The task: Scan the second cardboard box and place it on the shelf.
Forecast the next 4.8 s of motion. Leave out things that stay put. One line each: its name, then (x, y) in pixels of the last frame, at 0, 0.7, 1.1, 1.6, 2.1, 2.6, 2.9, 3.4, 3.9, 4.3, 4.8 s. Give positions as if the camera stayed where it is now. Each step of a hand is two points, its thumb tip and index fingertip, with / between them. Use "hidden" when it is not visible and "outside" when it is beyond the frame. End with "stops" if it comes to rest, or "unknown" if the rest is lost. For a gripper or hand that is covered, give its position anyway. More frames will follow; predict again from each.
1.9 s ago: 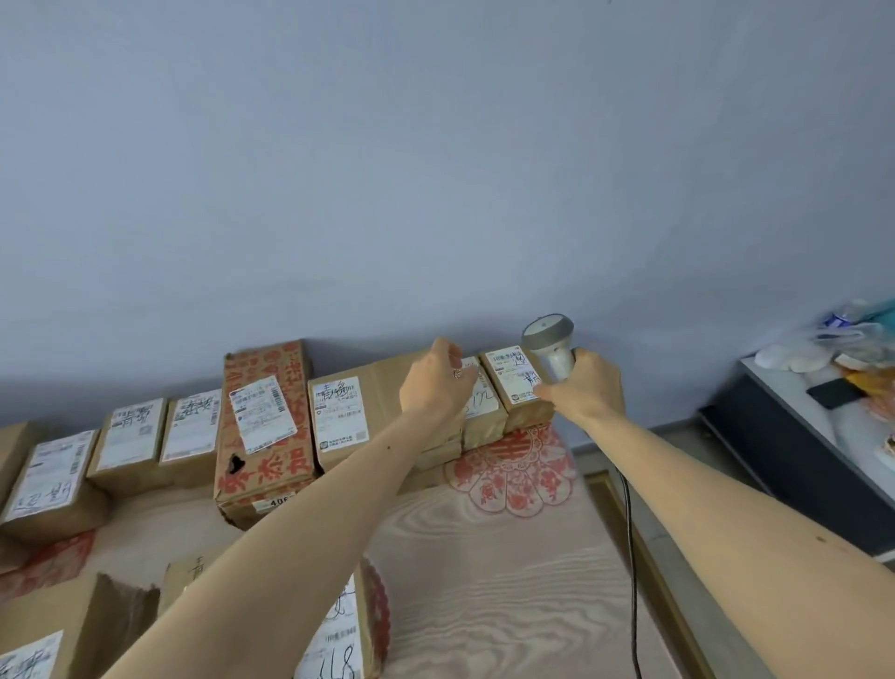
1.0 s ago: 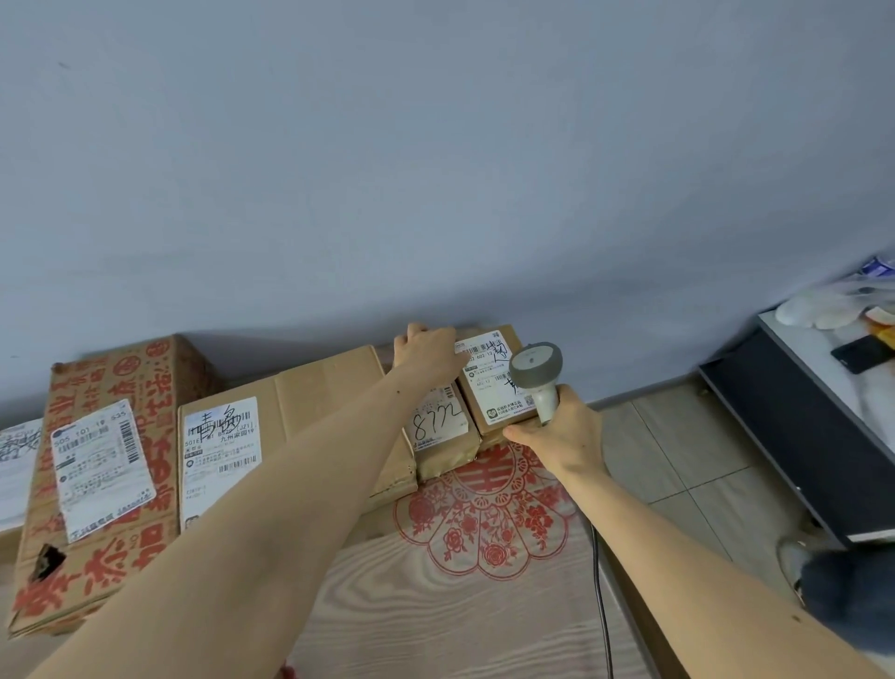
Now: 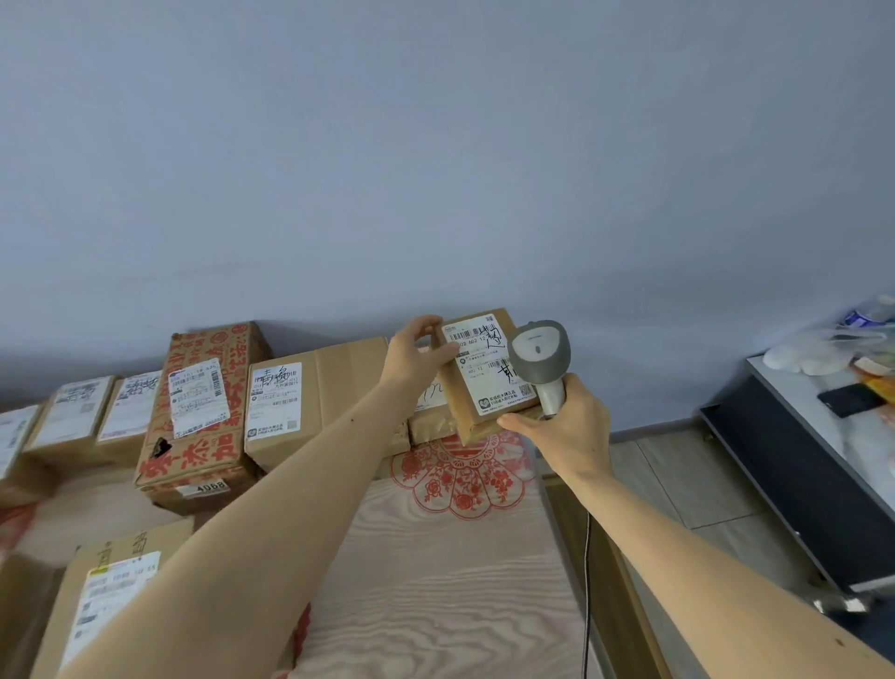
grey corded barcode scanner: (545, 371) (425, 496) (285, 589) (215, 640) outside outside outside outside outside outside hidden
small cardboard box with white label: (484, 372) (339, 475) (198, 545) (148, 589) (180, 563) (174, 576) (171, 574) (148, 577) outside hidden hidden
left hand: (457, 344)/(444, 320) (330, 493)/(293, 435) (196, 583)/(147, 487) (145, 627)/(120, 519) (145, 628)/(127, 526) (148, 634)/(129, 532) (145, 634)/(127, 530) (125, 634)/(109, 532) outside unknown
right hand: (496, 419)/(532, 397) (367, 574)/(411, 526) (218, 671)/(267, 627) outside outside outside outside outside outside unknown

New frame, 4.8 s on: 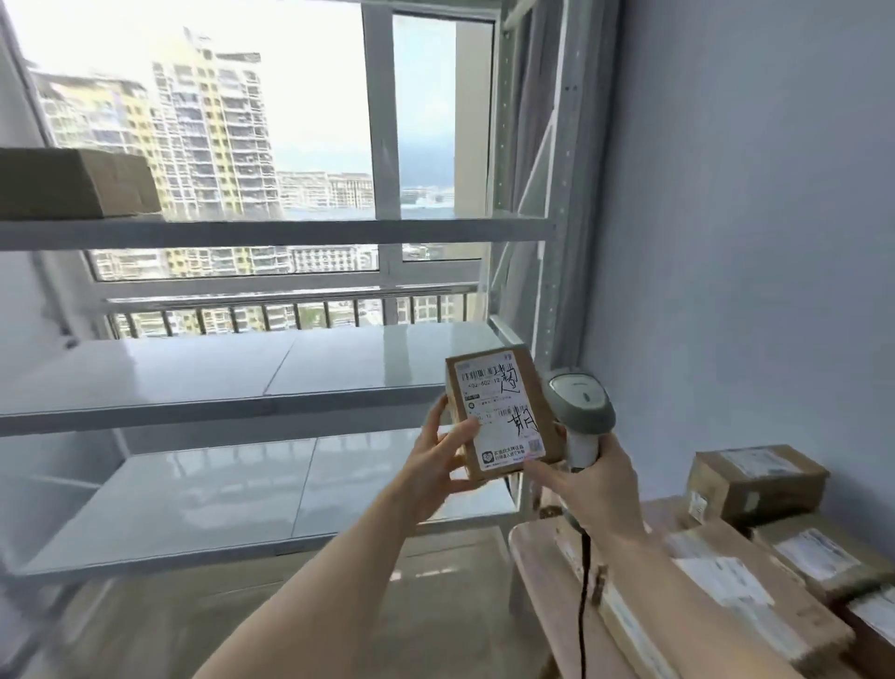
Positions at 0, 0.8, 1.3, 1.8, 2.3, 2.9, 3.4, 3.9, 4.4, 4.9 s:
grey corded barcode scanner: (580, 426) (270, 209) (221, 162) (180, 158) (166, 160) (174, 164) (298, 184) (596, 306) outside outside
small cardboard box with white label: (501, 410) (190, 206) (174, 180) (141, 188) (133, 190) (121, 192) (135, 195) hidden hidden hidden
left hand: (482, 427)/(462, 398) (192, 221)/(176, 205) (172, 196)/(160, 171) (159, 202)/(148, 185) (161, 201)/(148, 195) (139, 201)/(124, 204) (275, 217)/(279, 220) (569, 364)/(569, 369) outside outside
right hand: (521, 470)/(551, 438) (225, 245)/(264, 227) (186, 178)/(221, 178) (151, 184)/(189, 182) (161, 193)/(171, 184) (157, 191)/(180, 183) (278, 213)/(306, 202) (549, 341)/(594, 334) outside outside

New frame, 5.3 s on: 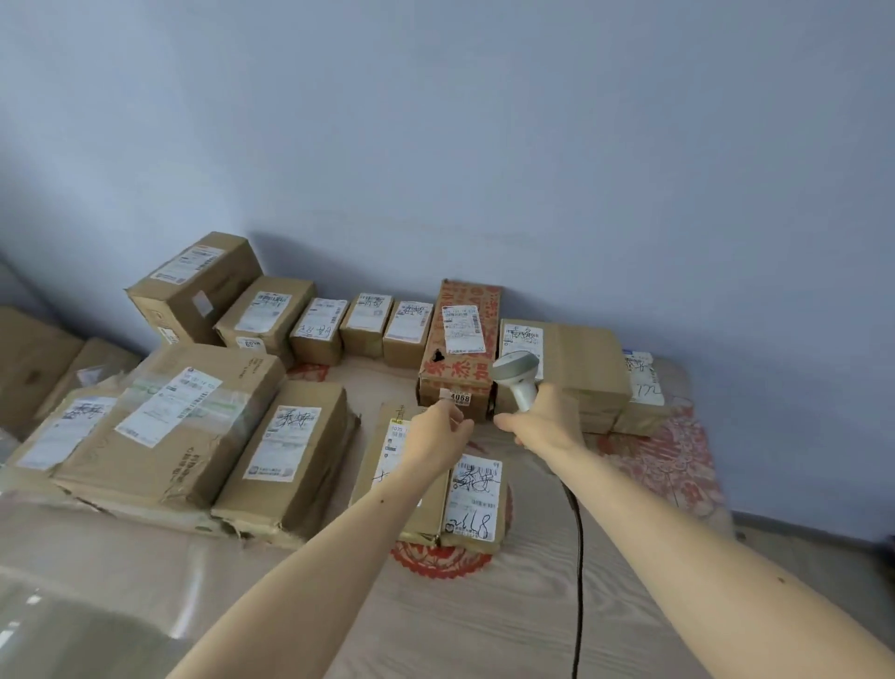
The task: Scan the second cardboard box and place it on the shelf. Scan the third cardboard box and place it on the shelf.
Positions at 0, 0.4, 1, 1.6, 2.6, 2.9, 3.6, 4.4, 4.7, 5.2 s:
grey corded barcode scanner: (520, 381) (522, 439) (542, 461) (569, 459) (604, 445) (589, 450) (571, 447) (552, 426) (473, 403) (106, 380)
small cardboard box with scribbled label: (475, 501) (475, 501) (501, 510) (522, 496) (547, 428) (533, 418) (523, 416) (481, 412) (378, 428) outside
left hand: (466, 418)/(459, 417) (471, 459)/(459, 454) (495, 483)/(474, 467) (523, 487)/(498, 479) (548, 422)/(499, 385) (540, 420)/(493, 380) (529, 419)/(496, 384) (475, 414)/(416, 377) (372, 433)/(296, 394) outside
right hand: (495, 420)/(519, 406) (494, 469)/(520, 467) (514, 492)/(536, 488) (541, 488)/(559, 483) (580, 469)/(588, 472) (568, 479)/(577, 484) (549, 478)/(562, 488) (520, 456)/(543, 464) (434, 445)/(454, 438) (46, 443)/(89, 411)

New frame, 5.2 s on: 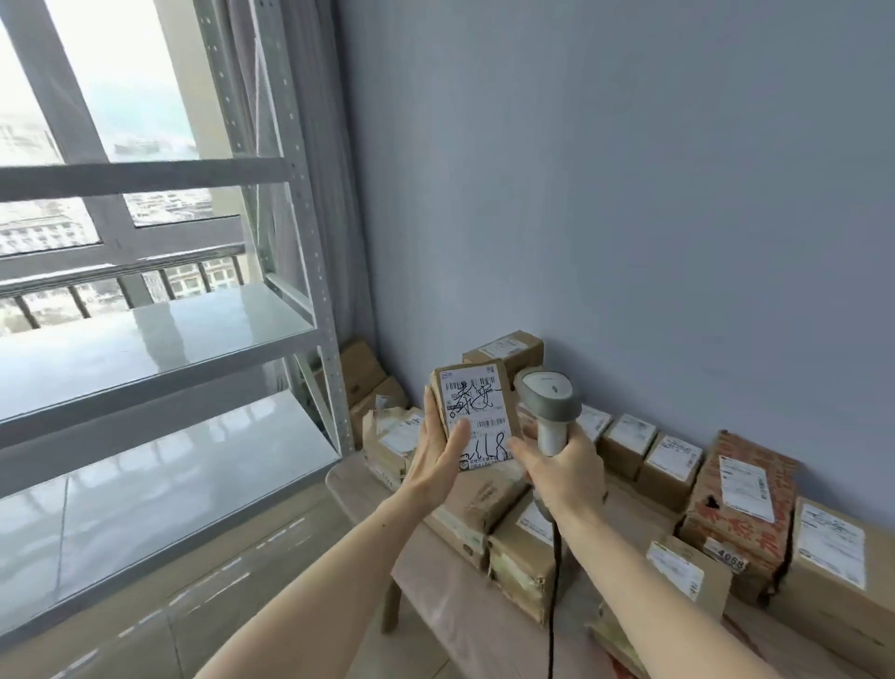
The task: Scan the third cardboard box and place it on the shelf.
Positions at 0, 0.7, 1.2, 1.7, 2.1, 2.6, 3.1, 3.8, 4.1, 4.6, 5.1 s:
grey corded barcode scanner: (550, 416) (249, 263) (0, 185) outside outside outside outside outside (181, 163) (560, 301) outside
small cardboard box with scribbled label: (475, 414) (163, 276) outside outside outside outside outside outside hidden hidden hidden
left hand: (470, 415)/(426, 376) (164, 287)/(152, 281) outside outside outside outside outside outside (172, 199)/(183, 194) (535, 346)/(544, 336) (774, 451)/(783, 445)
right hand: (508, 439)/(531, 431) (194, 296)/(229, 281) outside outside outside outside outside outside (158, 183)/(185, 187) (532, 320)/(554, 319) (868, 474)/(893, 481)

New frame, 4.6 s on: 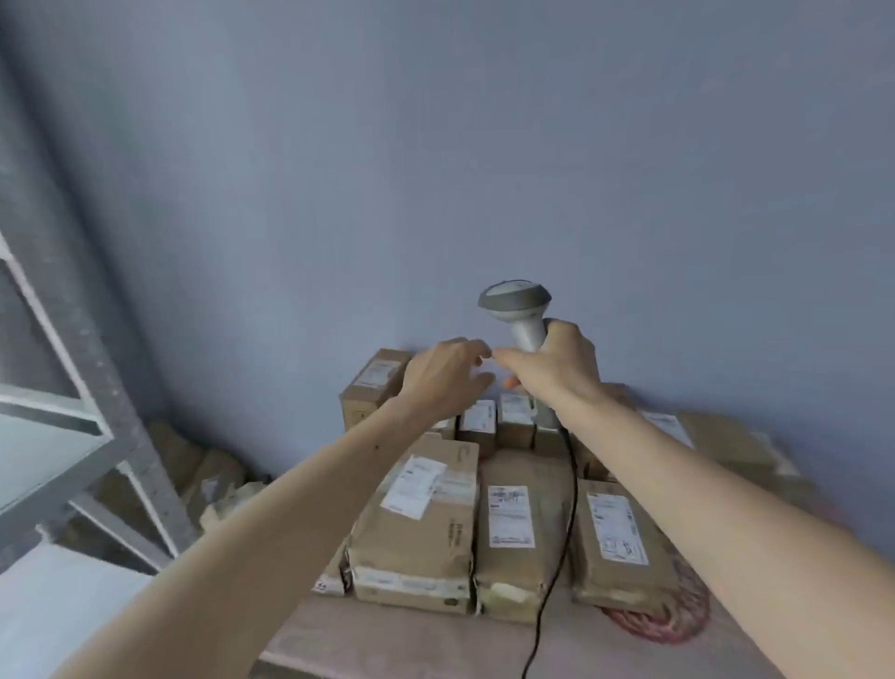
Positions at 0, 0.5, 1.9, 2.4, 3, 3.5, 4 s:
grey corded barcode scanner: (523, 319) (743, 358) (806, 465) (831, 454) outside outside outside
small cardboard box marked 8772 with blue logo: hidden hidden (764, 456) (783, 446) (874, 445) outside (852, 470)
left hand: (492, 369)/(487, 355) (658, 386)/(655, 379) (740, 433)/(732, 428) (762, 422)/(755, 418) (865, 438)/(808, 400) outside/(809, 437) (847, 488)/(800, 450)
right hand: (501, 345)/(518, 338) (721, 381)/(731, 381) (776, 472)/(800, 478) (797, 464)/(817, 464) outside outside outside

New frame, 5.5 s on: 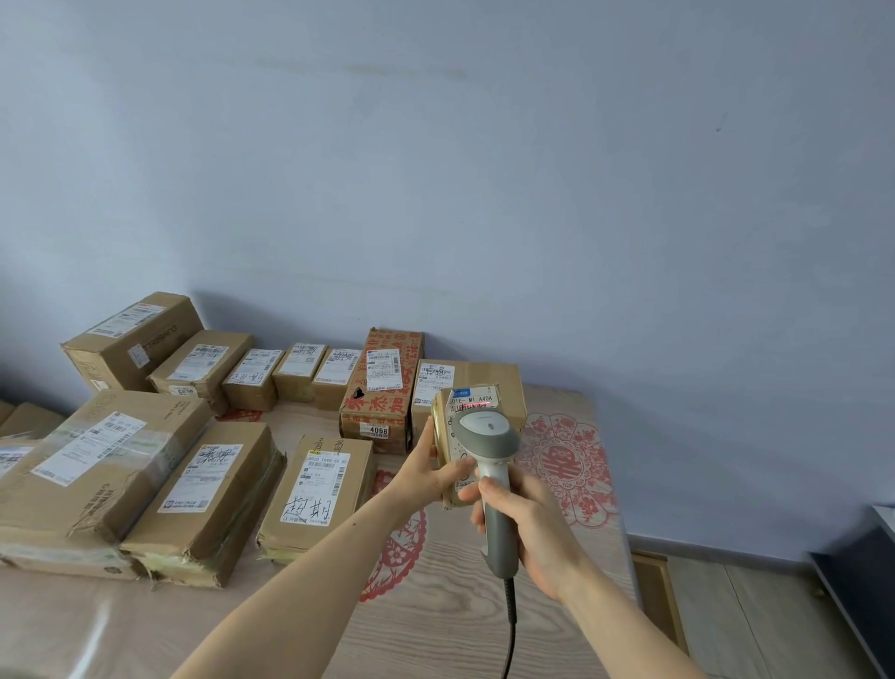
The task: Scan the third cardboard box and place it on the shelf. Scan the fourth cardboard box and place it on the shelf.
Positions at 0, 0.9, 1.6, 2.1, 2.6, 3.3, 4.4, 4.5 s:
grey corded barcode scanner: (491, 469) (370, 422) outside outside hidden hidden hidden hidden
small cardboard box marked 8772 with blue logo: (461, 434) (282, 446) outside outside hidden hidden hidden hidden
left hand: (477, 458)/(460, 410) (292, 462)/(259, 420) outside outside unknown
right hand: (479, 480)/(466, 473) (326, 445)/(337, 435) outside outside unknown

